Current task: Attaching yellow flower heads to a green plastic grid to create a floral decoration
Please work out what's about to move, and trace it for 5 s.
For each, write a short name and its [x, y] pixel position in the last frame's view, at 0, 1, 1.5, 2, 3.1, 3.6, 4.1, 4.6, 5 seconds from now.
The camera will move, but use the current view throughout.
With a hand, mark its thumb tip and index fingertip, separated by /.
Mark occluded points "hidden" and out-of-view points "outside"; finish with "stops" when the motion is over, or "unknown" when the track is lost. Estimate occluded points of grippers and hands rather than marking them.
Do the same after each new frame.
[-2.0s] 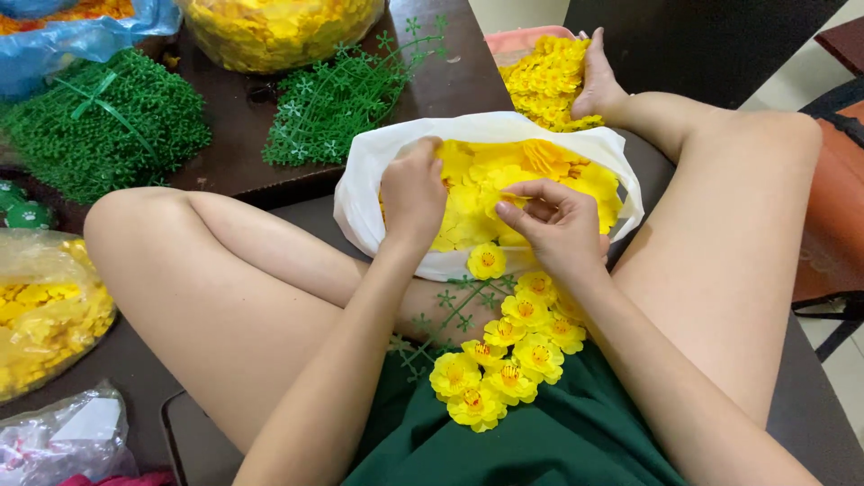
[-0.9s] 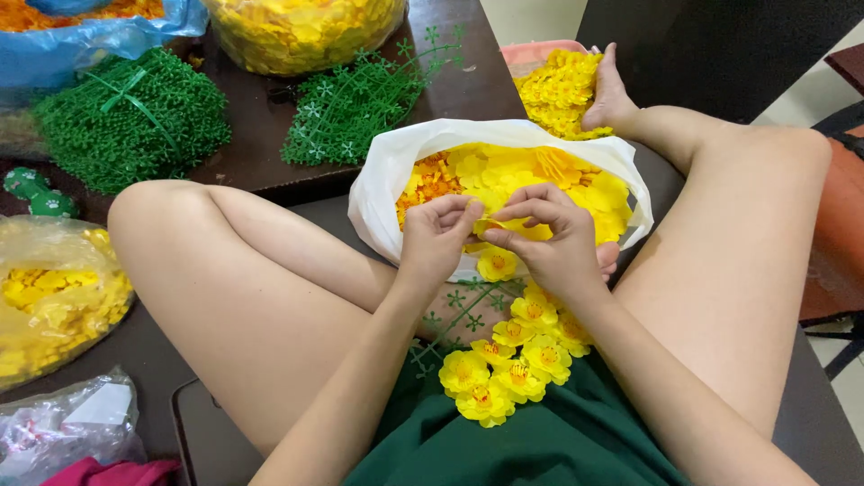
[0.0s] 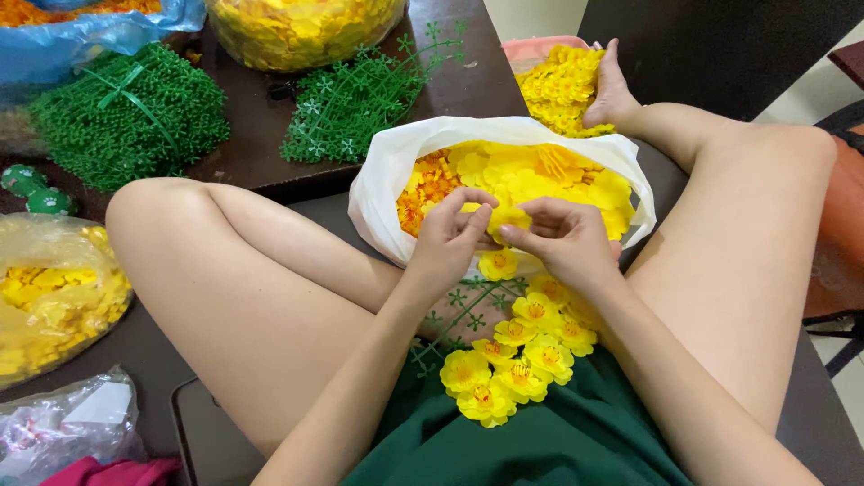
yellow fabric flower head: [506, 223] [501, 250] [501, 254] [501, 255] [496, 261] stops
left hand: [488, 206]/[499, 201] [484, 257]/[494, 237] [488, 247]/[494, 239] [486, 249]/[492, 237] [476, 233]/[474, 245] [427, 218]/[413, 207] [425, 196]/[423, 197] [428, 186]/[419, 182] [448, 191]/[440, 187]
right hand: [494, 233]/[511, 212] [502, 257]/[514, 245] [500, 257]/[512, 245] [499, 259]/[509, 249] [483, 273]/[498, 247] [427, 199]/[426, 192] [462, 166]/[465, 149] [451, 173]/[459, 160] [479, 204]/[480, 197]

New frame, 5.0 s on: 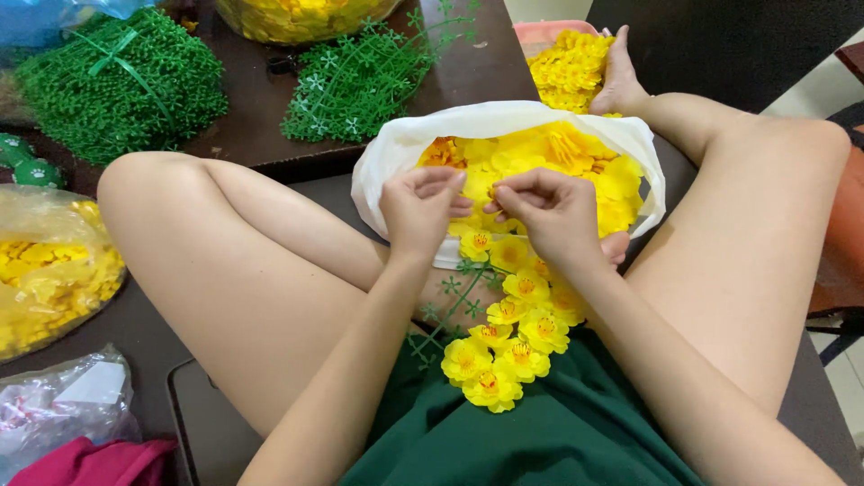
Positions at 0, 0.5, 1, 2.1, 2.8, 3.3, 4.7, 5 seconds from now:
yellow fabric flower head: [494, 197] [500, 199] [504, 199] [563, 187] [521, 202] [526, 196] [538, 199] [533, 199]
left hand: [464, 175]/[454, 172] [492, 190]/[497, 184] [504, 198]/[516, 187] [498, 167]/[498, 135] [515, 178]/[513, 174] [527, 185]/[530, 177] [501, 171]/[492, 161] [521, 183]/[520, 173]
right hand: [497, 191]/[498, 183] [508, 197]/[511, 194] [510, 199]/[518, 185] [565, 186]/[565, 173] [532, 201]/[542, 188] [535, 200]/[544, 193] [526, 207]/[540, 189] [530, 208]/[541, 189]

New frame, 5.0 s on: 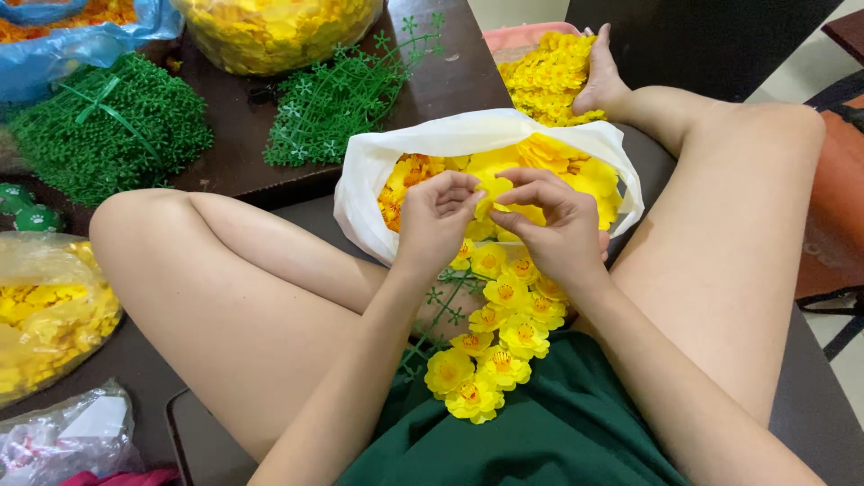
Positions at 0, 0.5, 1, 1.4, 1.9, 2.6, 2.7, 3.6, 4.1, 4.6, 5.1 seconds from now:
green plastic sprig with yellow flowers: [487, 324] [487, 324] [487, 324] [485, 321] [477, 316] [481, 317] [482, 318] [464, 321] stops
yellow fabric flower head: [497, 207] [501, 205] [496, 208] [464, 241] [460, 252] [462, 253] [462, 254] [410, 279] stops
left hand: [483, 193]/[481, 183] [482, 198]/[483, 187] [439, 227]/[430, 235] [447, 263]/[442, 255] [446, 242]/[447, 233] [451, 242]/[450, 236] [451, 243]/[455, 238] [362, 212]/[359, 166] [382, 191]/[386, 187] [393, 178]/[391, 179] [380, 192]/[383, 180]
right hand: [490, 217]/[499, 197] [496, 213]/[507, 199] [476, 222]/[483, 199] [464, 253]/[468, 236] [457, 254]/[457, 248] [459, 251]/[457, 248] [464, 252]/[459, 249] [408, 211]/[406, 200] [413, 201]/[414, 197] [477, 214]/[459, 212] [444, 205]/[428, 198]

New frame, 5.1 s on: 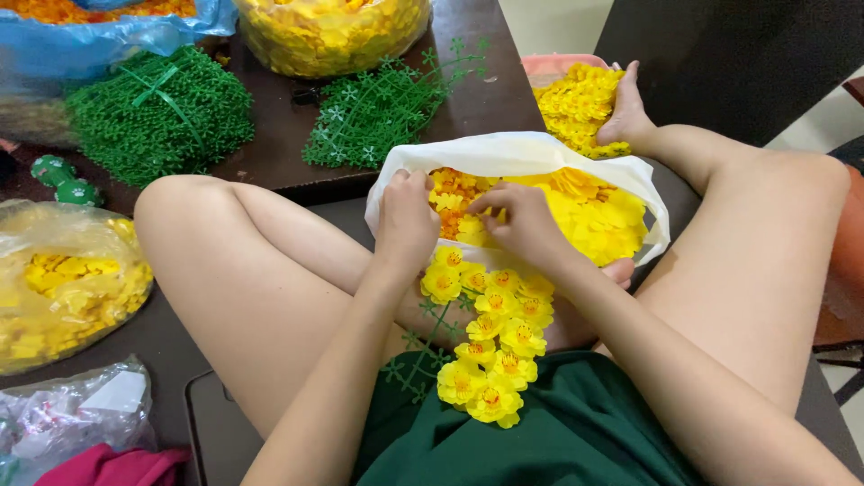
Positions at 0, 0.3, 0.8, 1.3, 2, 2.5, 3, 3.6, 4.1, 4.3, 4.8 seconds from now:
yellow fabric flower head: hidden hidden hidden [507, 223] [514, 218] [531, 218] [520, 221] [510, 224] [514, 222] [517, 219] [546, 205]
left hand: [424, 199]/[428, 187] [427, 200]/[427, 197] [440, 193]/[441, 197] [496, 200]/[494, 196] [508, 218]/[517, 212] [484, 236]/[476, 214] [484, 221]/[488, 196] [510, 203]/[502, 200] [512, 207]/[511, 200] [513, 209]/[515, 202] [480, 209]/[492, 206]
right hand: [486, 217]/[471, 209] [459, 210]/[445, 207] [482, 195]/[480, 181] [512, 224]/[515, 210] [516, 224]/[524, 217] [519, 228]/[534, 196] [509, 231]/[518, 209] [511, 234]/[520, 215] [514, 232]/[522, 214] [517, 227]/[526, 211] [542, 215]/[550, 199]

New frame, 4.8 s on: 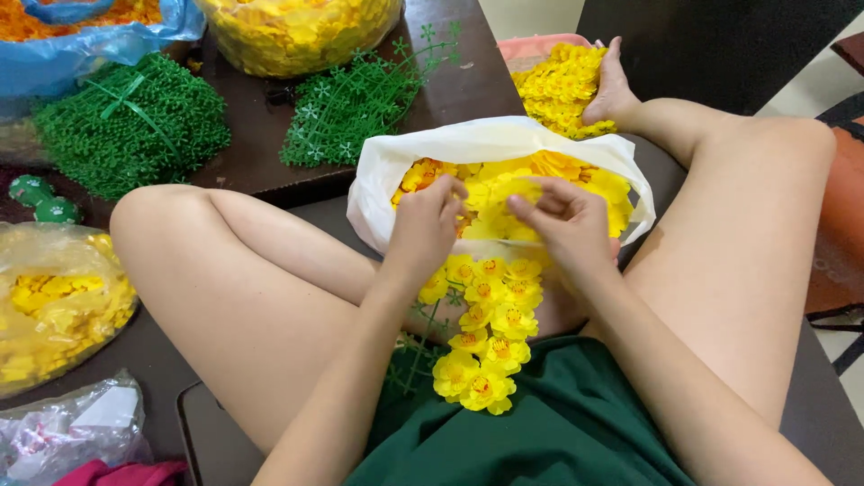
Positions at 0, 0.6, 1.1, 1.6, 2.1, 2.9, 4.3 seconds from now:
yellow fabric flower head: [520, 193] [553, 184] [506, 209] [484, 222] [494, 212] [488, 230] [474, 265]
left hand: [454, 202]/[466, 197] [475, 225]/[505, 233] [467, 201]/[463, 191] [480, 201]/[481, 196] [478, 199]/[489, 191] [457, 302]/[448, 296] [465, 262]/[469, 260]
right hand: [516, 204]/[524, 187] [553, 180]/[551, 163] [491, 223]/[499, 201] [483, 228]/[487, 216] [487, 219]/[503, 189] [485, 243]/[489, 222] [473, 267]/[479, 272]

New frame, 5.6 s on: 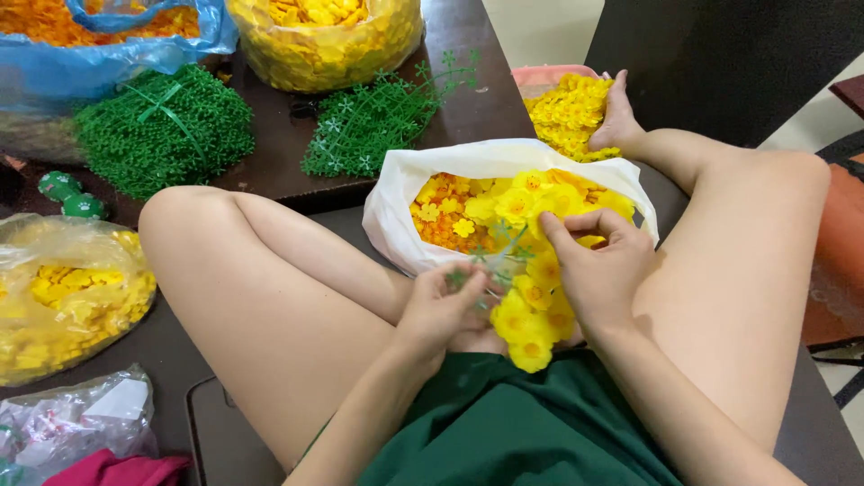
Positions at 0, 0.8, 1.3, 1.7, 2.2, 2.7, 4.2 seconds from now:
green plastic sprig with yellow flowers: [529, 263] [515, 346] [552, 351] [536, 340] stops
small orange flower center: hidden hidden hidden hidden [482, 214] [492, 217] [518, 206]
left hand: [488, 272]/[490, 270] [528, 301]/[509, 311] [553, 269]/[552, 253] [441, 207]/[440, 215] [447, 194]/[445, 196] [476, 199]/[472, 193] [482, 201]/[467, 182]
right hand: [545, 216]/[562, 221] [553, 207]/[554, 210] [513, 218]/[511, 209] [484, 247]/[482, 249] [473, 216]/[483, 202] [498, 220]/[501, 206] [511, 215]/[523, 196]

